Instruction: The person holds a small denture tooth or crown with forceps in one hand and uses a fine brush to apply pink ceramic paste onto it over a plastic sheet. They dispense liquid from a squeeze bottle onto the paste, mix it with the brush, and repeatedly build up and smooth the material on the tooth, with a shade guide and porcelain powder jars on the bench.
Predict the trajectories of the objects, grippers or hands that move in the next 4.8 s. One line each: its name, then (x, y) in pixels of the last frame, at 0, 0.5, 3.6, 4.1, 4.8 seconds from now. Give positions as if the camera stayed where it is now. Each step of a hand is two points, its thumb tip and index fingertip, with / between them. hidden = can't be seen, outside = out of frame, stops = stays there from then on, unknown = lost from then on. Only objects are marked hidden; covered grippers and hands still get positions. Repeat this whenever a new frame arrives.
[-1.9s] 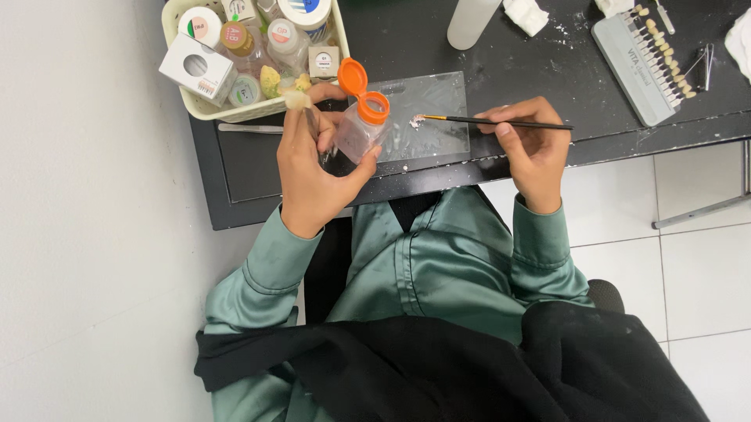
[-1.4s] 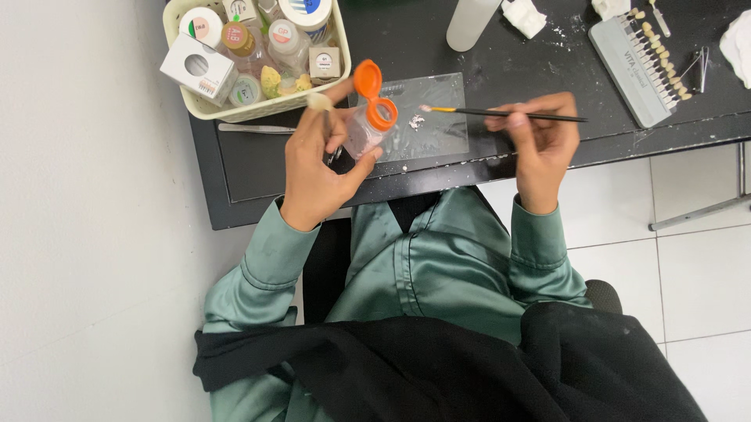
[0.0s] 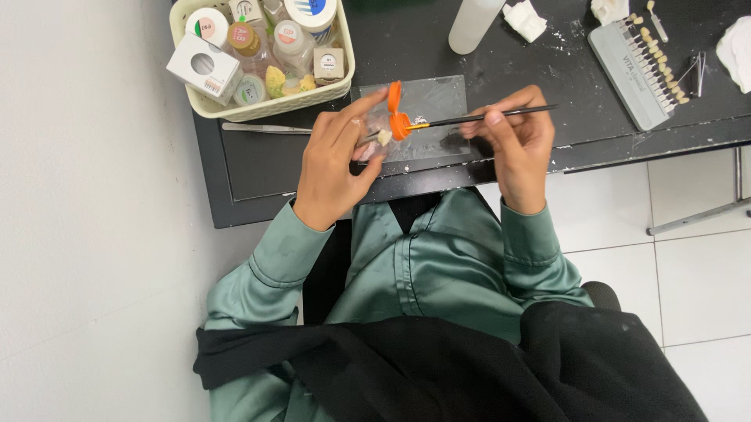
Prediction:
steel locking forceps: (363, 143) (339, 136) (362, 153) stops
small ivory dental crown piece: (384, 137) (340, 109) (367, 90) stops
translucent white squeeze bottle: (473, 21) (473, 21) hidden (453, 41) (452, 41)
left hand: (375, 157)/(361, 142) (376, 149)/(360, 81) (363, 135)/(365, 167) stops

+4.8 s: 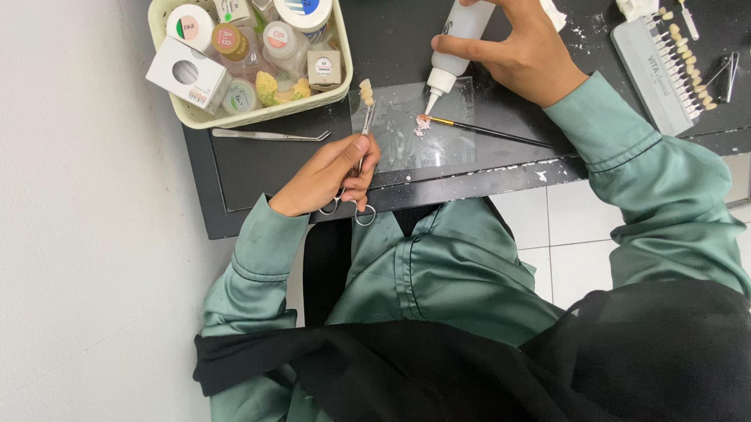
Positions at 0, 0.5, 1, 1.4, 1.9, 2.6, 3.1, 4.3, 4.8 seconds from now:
fine black brush with gold ferrule: (487, 131) (487, 131) (487, 131) (487, 131) (487, 131) (487, 131) (487, 131) (487, 131) (484, 111)
translucent white squeeze bottle: (460, 38) (462, 33) (462, 34) (463, 30) (461, 36) (460, 36) (460, 36) (477, 12) (477, 12)
right hand: (471, 42)/(444, 44) (472, 41)/(449, 36) (474, 41)/(448, 39) (477, 42)/(451, 36) (473, 45)/(446, 44) (473, 44)/(447, 43) (473, 45)/(446, 45) (507, 31)/outside (482, 119)/(501, 106)

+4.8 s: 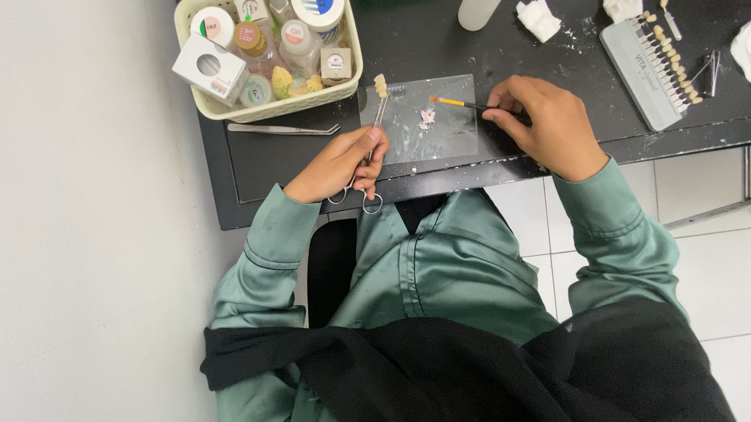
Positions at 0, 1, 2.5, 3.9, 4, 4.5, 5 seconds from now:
fine black brush with gold ferrule: (485, 108) (492, 105) (501, 92) (511, 94) (509, 96) stops
right hand: (482, 117)/(499, 104) (510, 115)/(518, 103) (525, 77)/(528, 84) (535, 75)/(547, 69) (532, 79)/(544, 72) (536, 78)/(550, 69) (531, 81)/(551, 78)

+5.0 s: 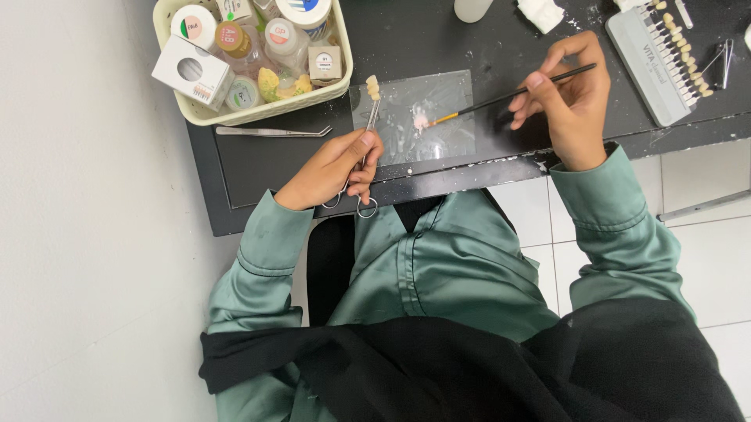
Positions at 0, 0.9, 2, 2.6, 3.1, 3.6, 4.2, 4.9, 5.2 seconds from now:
right hand: (532, 73)/(553, 70) (525, 78)/(549, 81) (530, 76)/(554, 76) (525, 76)/(547, 76) (523, 78)/(545, 81) (533, 72)/(555, 74) (541, 78)/(560, 81) (523, 84)/(547, 83) (520, 82)/(545, 83)

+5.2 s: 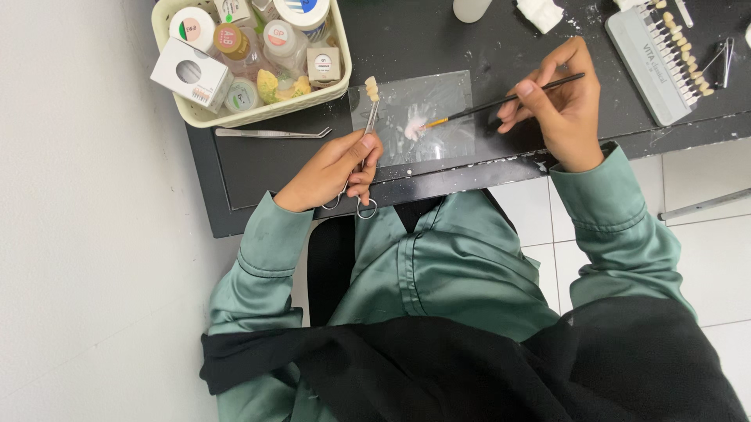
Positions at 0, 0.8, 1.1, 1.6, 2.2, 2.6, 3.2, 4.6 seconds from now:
fine black brush with gold ferrule: (501, 102) (498, 109) (489, 113) (488, 110) (492, 104) (506, 90) (498, 95) (502, 97)
steel locking forceps: (364, 155) (363, 155) (362, 155) (363, 154) (362, 155) (362, 155) (362, 155) (374, 177)
small ivory dental crown piece: (372, 88) (372, 88) (372, 88) (371, 87) (370, 88) (371, 88) (372, 88) (400, 119)

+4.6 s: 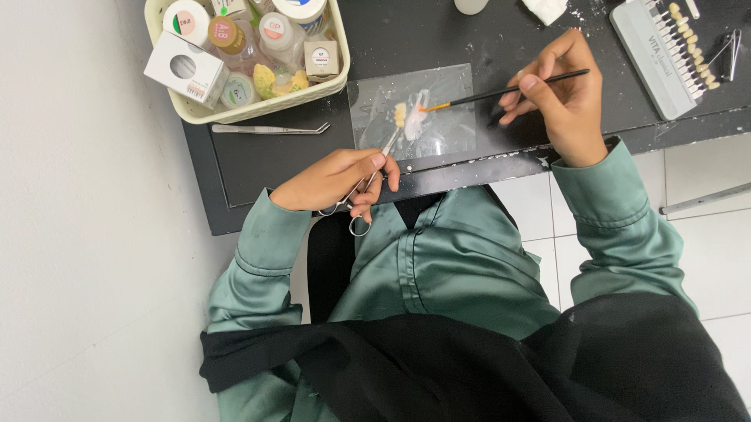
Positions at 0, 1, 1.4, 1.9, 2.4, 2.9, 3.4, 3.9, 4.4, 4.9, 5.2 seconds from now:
fine black brush with gold ferrule: (503, 91) (502, 96) (501, 96) (500, 97) (508, 79) (494, 105) (497, 97) (497, 106) (498, 106) (519, 84) (501, 91)
small ivory dental crown piece: (400, 114) (410, 127) stops
left hand: (377, 153)/(388, 186) (389, 168)/(388, 190) (390, 169)/(389, 189) (391, 169)/(389, 189) (391, 169)/(389, 189) (390, 168)/(387, 188) (389, 169)/(386, 187) stops
right hand: (525, 74)/(547, 76) (530, 81)/(550, 80) (530, 84)/(550, 81) (528, 84)/(548, 83) (533, 70)/(552, 71) (513, 89)/(533, 85) (528, 90)/(547, 86) (522, 97)/(539, 93) (524, 96)/(541, 93) (548, 73)/(564, 74) (524, 79)/(544, 82)

